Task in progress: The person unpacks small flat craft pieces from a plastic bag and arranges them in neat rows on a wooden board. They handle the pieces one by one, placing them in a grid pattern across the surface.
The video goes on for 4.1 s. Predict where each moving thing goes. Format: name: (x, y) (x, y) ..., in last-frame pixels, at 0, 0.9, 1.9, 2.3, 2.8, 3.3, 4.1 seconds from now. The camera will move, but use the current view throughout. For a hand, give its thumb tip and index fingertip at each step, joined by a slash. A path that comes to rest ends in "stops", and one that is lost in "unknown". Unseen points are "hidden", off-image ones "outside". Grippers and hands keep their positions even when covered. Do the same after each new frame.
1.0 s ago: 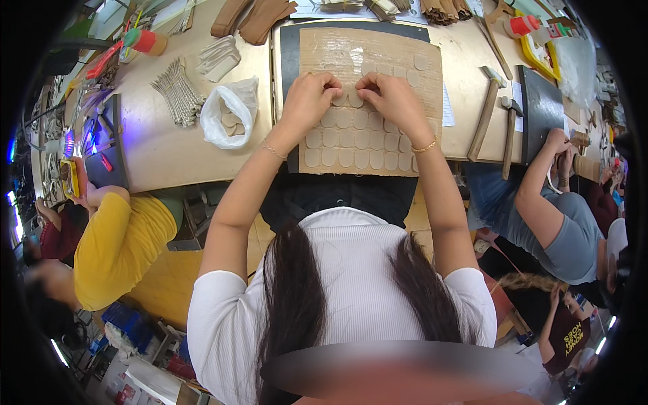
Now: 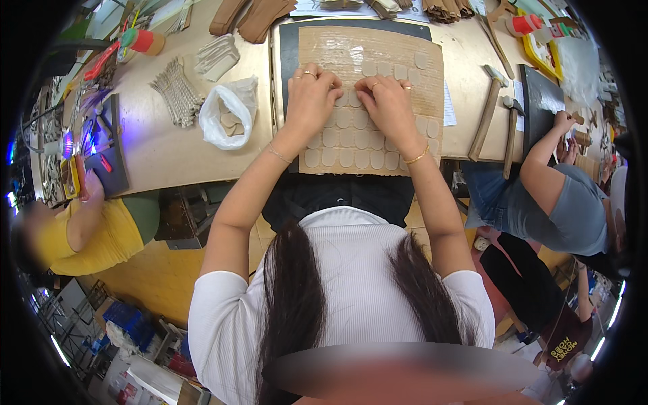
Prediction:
handful of beige oval pieces: hidden hidden (195, 96) (185, 108) (299, 125) (308, 130) (330, 140)
left hand: (340, 93)/(338, 86) (232, 128)/(221, 110) (203, 95)/(200, 79) (184, 91)/(186, 78) (296, 101)/(316, 95) (320, 107)/(335, 105) (337, 111)/(347, 99)
right hand: (362, 94)/(361, 89) (361, 109)/(364, 94) (343, 119)/(343, 114) (340, 121)/(340, 113) (323, 126)/(328, 110) (329, 133)/(336, 125) (341, 133)/(344, 125)

